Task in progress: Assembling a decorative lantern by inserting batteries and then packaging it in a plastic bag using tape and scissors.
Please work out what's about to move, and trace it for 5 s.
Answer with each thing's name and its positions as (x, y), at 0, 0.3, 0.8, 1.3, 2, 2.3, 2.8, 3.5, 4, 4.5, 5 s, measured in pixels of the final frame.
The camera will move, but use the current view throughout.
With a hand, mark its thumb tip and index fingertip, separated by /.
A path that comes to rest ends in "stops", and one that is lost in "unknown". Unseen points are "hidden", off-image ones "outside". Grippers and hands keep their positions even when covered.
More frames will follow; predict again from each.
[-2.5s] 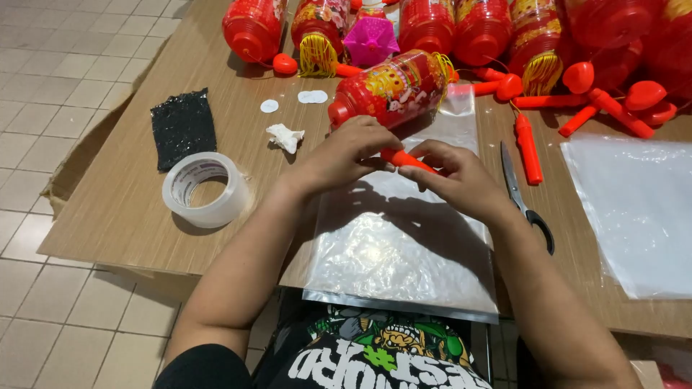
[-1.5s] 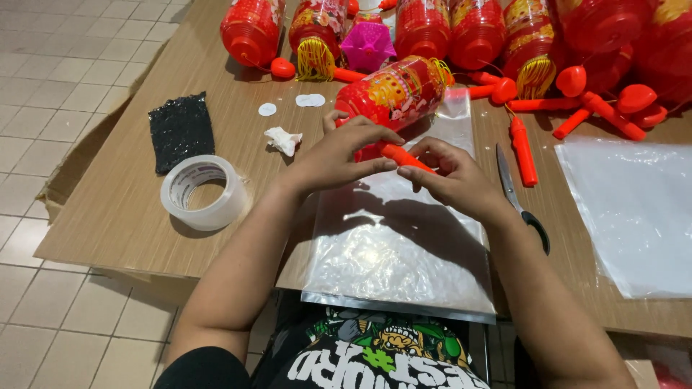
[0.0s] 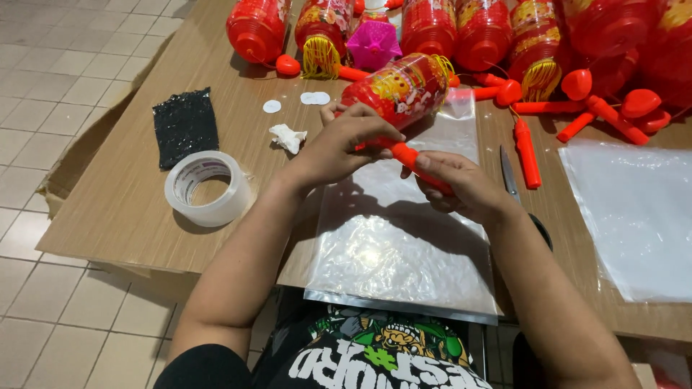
red decorated lantern with yellow tassel: (398, 91) (398, 91) (398, 91) (400, 108) (432, 161) (407, 144) (372, 131) (380, 134) (378, 129) (389, 132) (394, 129)
red tube handle: (417, 165) (414, 155) (411, 169) (435, 146) (531, 147) (504, 97) (471, 113) (439, 140) (442, 139) (457, 136) (475, 144)
small red handle cap: (385, 143) (383, 138) (386, 143) (413, 122) (590, 88) (551, 14) (474, 66) (433, 112) (436, 108) (456, 95) (480, 92)
left hand: (394, 158)/(397, 139) (396, 148)/(392, 133) (393, 152)/(391, 142) (356, 89)/(358, 90) (415, 208)/(414, 115) (417, 200)/(385, 97) (335, 109)/(366, 79) (344, 103)/(381, 90) (344, 95)/(378, 87) (387, 135)/(365, 74) (394, 183)/(403, 111)
right hand: (419, 157)/(400, 164) (404, 162)/(410, 159) (413, 150)/(405, 190) (412, 154)/(423, 152) (544, 144)/(504, 144) (555, 45)/(488, 93) (469, 99)/(452, 139) (436, 129)/(430, 145) (440, 129)/(431, 141) (454, 117)/(446, 124) (491, 107)/(461, 133)

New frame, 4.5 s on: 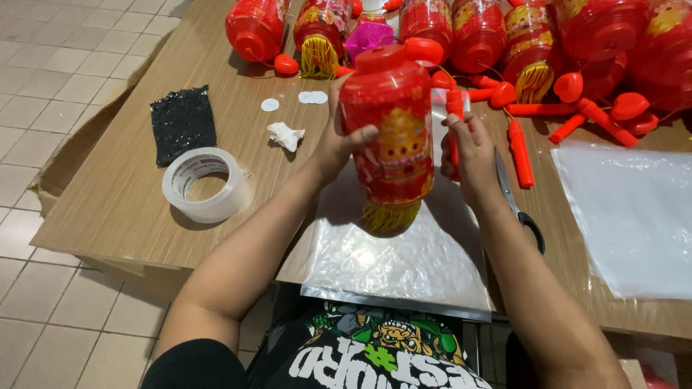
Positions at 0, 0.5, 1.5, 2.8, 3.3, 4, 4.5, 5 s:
red decorated lantern with yellow tassel: (389, 130) (394, 127) (366, 107) stops
red tube handle: (455, 135) (473, 143) (417, 169) (413, 149) (417, 136) (410, 142) stops
small red handle cap: (454, 95) (478, 92) (390, 134) (385, 124) (376, 117) stops
left hand: (387, 132)/(366, 73) (392, 181)/(403, 110) (399, 148)/(405, 129) (394, 130)/(393, 117) (387, 118)/(381, 113) (384, 119)/(377, 116) (387, 115)/(377, 117) (383, 114)/(374, 121)
right hand: (452, 116)/(444, 124) (488, 107)/(459, 132) (413, 164)/(393, 156) (416, 152)/(402, 159) (414, 143)/(418, 133) (404, 154)/(406, 137) (405, 153)/(406, 135) (399, 153)/(416, 147)

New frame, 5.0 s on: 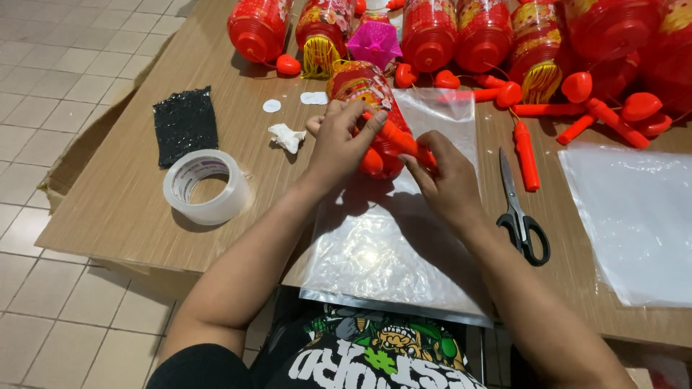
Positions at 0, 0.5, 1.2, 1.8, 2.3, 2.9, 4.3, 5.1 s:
red tube handle: (410, 145) (409, 146) (432, 136) (430, 141) (425, 145) (417, 151) (433, 148) (427, 143)
small red handle cap: (373, 119) (378, 125) (358, 112) (370, 119) (375, 154) (303, 225) hidden hidden
pair of blue and white batteries: hidden hidden (408, 123) (416, 120) (410, 125) (398, 135) (394, 169) (399, 171)
left hand: (385, 116)/(376, 123) (390, 137)/(386, 121) (378, 112)/(369, 114) (358, 121)/(375, 107) (366, 157)/(383, 138) (384, 131)/(393, 105) (378, 122)/(427, 148) (385, 125)/(425, 152)
right hand: (401, 156)/(419, 150) (408, 151)/(404, 151) (424, 142)/(437, 137) (417, 148)/(428, 137) (415, 151)/(425, 143) (407, 157)/(405, 142) (450, 147)/(436, 140) (440, 143)/(426, 140)

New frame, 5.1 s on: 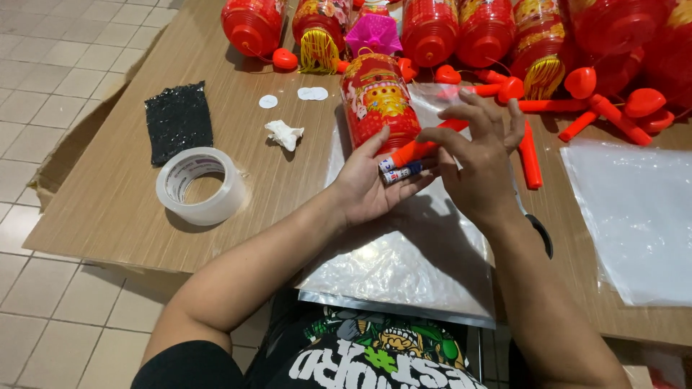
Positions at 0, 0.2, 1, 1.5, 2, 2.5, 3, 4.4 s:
red tube handle: (430, 143) (449, 133) (454, 151) stops
pair of blue and white batteries: (400, 170) (399, 166) (397, 168) (394, 178) (401, 161) (581, 111) (555, 134) (559, 142)
left hand: (386, 123)/(427, 151) (388, 123)/(427, 152) (385, 127)/(424, 152) (386, 128)/(419, 155) (387, 127)/(419, 154) (383, 122)/(428, 142) (384, 123)/(428, 144) (357, 95)/(403, 121)
right hand: (442, 142)/(428, 139) (463, 134)/(453, 127) (403, 188)/(401, 151) (391, 193)/(383, 165) (400, 180)/(393, 151) (568, 110)/(571, 106) (543, 132)/(549, 133) (546, 147)/(573, 140)

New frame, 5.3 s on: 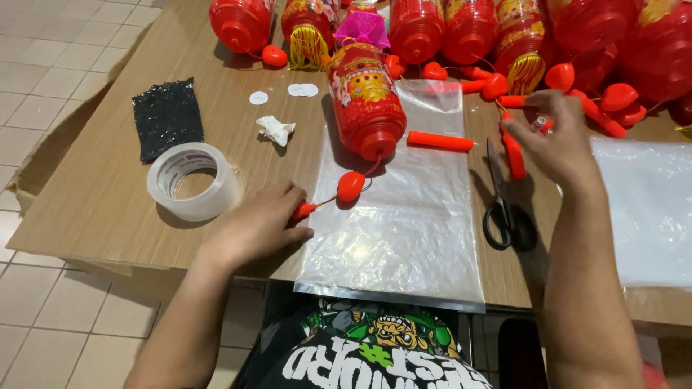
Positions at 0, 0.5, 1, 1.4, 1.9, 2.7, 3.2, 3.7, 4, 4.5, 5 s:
red tube handle: (440, 142) (432, 142) (446, 131) (422, 148) (419, 150) (422, 149) (420, 150) (420, 150) (413, 157) stops
small red handle cap: (304, 211) (314, 157) (372, 127) (369, 140) (366, 143) (370, 139) stops
left hand: (309, 235)/(296, 215) (328, 178)/(320, 156) (375, 132)/(392, 110) (377, 153)/(379, 134) (379, 154)/(378, 143) (382, 146)/(375, 142) (375, 131)/(366, 156) (380, 146)/(379, 135) (381, 152)/(382, 132) (388, 154)/(386, 135) (384, 151)/(378, 137)
right hand: (506, 118)/(523, 103) (433, 151)/(434, 138) (439, 147)/(441, 118) (412, 163)/(414, 139) (411, 165)/(412, 139) (415, 163)/(412, 139) (411, 160)/(409, 141) (408, 162)/(407, 143) (417, 151)/(407, 171) (420, 133)/(422, 171) (417, 132)/(417, 170)

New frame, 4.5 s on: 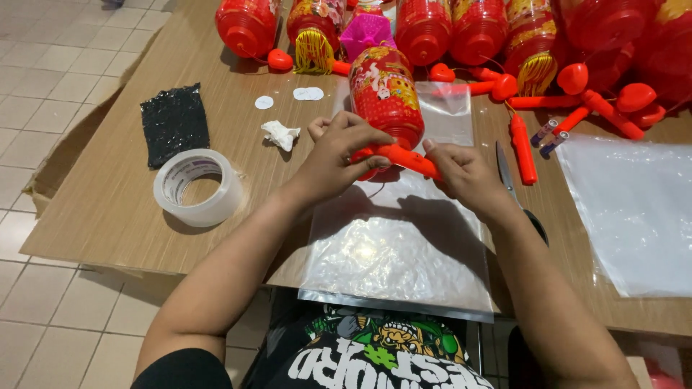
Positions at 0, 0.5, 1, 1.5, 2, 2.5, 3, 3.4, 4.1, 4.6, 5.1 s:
red decorated lantern with yellow tassel: (385, 98) (385, 98) (385, 98) (385, 98) (385, 98) (385, 98) (385, 98) (382, 105) (404, 156) (395, 141) (472, 116)
red tube handle: (417, 163) (413, 164) (411, 161) (414, 163) (413, 163) (415, 178) (410, 173) (489, 130) (494, 70) (444, 148) (513, 144)
small red handle cap: (379, 149) (376, 146) (374, 147) (378, 149) (377, 150) (381, 158) (381, 159) (482, 97) hidden hidden hidden
left hand: (392, 162)/(391, 142) (388, 159)/(382, 144) (384, 157)/(380, 146) (390, 164)/(384, 145) (391, 158)/(382, 151) (392, 170)/(395, 148) (392, 168)/(391, 150) (347, 154)/(347, 87) (395, 192)/(367, 104) (380, 127)/(370, 102) (393, 79)/(390, 72)
right hand: (425, 140)/(427, 179) (422, 139)/(422, 178) (429, 141)/(428, 178) (431, 140)/(429, 179) (430, 140)/(427, 176) (412, 150)/(418, 203) (418, 150)/(417, 193) (499, 130)/(477, 158) (493, 42)/(468, 62) (429, 148)/(411, 122) (505, 130)/(481, 95)

